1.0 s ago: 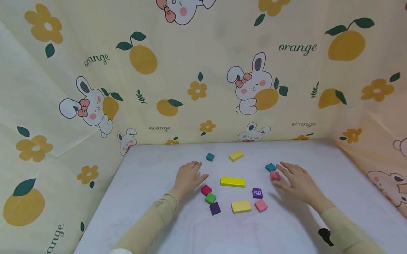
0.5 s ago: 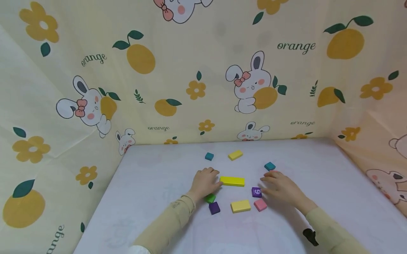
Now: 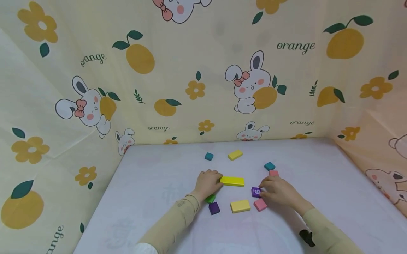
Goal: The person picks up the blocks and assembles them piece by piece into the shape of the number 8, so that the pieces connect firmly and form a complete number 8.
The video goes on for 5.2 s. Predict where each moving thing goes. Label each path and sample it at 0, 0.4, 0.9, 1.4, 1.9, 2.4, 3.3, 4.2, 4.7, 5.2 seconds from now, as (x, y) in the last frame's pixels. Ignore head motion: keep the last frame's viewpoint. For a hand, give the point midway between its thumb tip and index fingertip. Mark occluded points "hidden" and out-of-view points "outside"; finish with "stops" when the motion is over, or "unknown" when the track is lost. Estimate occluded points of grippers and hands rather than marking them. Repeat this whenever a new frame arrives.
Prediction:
pink square block: (273, 174) (273, 174) (273, 174) (273, 174) (274, 174) (274, 174) (271, 175) (249, 172) stops
right hand: (263, 191) (263, 190) (260, 188) (257, 186) (261, 182) (277, 173) (279, 175) (256, 172) stops

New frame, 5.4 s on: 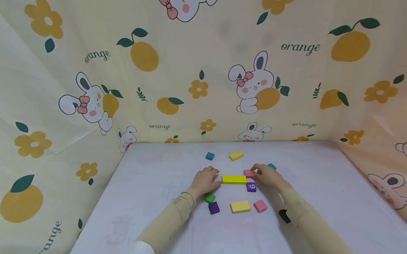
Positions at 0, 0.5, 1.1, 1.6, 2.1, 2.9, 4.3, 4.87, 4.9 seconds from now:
red square block: hidden (206, 189) (206, 189) (207, 187) (210, 181) (216, 172) stops
left hand: (223, 177) (208, 180) (207, 187) (209, 186) (211, 181) (217, 173) (219, 177) (214, 192) (214, 193)

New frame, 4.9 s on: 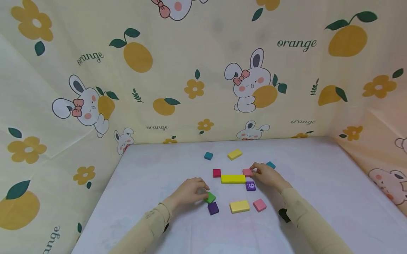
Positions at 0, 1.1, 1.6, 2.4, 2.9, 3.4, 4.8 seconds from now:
green square block: (210, 198) (212, 192) (216, 186) stops
left hand: (213, 193) (214, 192) (218, 187) stops
right hand: (254, 173) (254, 172) (255, 172) (254, 172) (254, 171) (261, 180) (261, 202)

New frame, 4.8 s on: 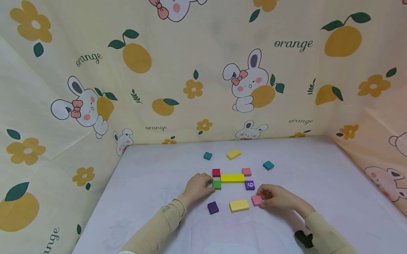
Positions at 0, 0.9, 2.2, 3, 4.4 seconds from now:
pink square block: (257, 200) (251, 195) stops
dark purple square block: (213, 207) (213, 207) (213, 207) (217, 202) (220, 194)
left hand: (218, 185) (218, 185) (214, 207) (218, 205) (221, 197)

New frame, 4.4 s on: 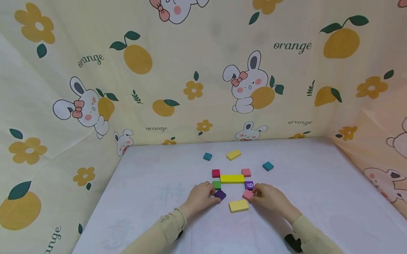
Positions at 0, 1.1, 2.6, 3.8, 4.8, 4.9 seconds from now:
teal square block: (268, 166) (268, 166) (268, 166) (266, 165) (245, 163) (244, 163)
right hand: (255, 197) (241, 203) (253, 177) (271, 163) (251, 162) (250, 162)

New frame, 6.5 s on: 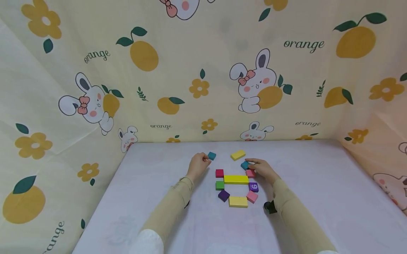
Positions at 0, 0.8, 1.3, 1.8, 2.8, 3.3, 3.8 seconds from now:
teal square block: (212, 156) (211, 155) (212, 156) (218, 159) (224, 166) stops
left hand: (213, 161) (213, 157) (213, 157) (219, 160) (223, 165) stops
right hand: (251, 164) (251, 162) (250, 161) (250, 161) (253, 160) (245, 157) (242, 161)

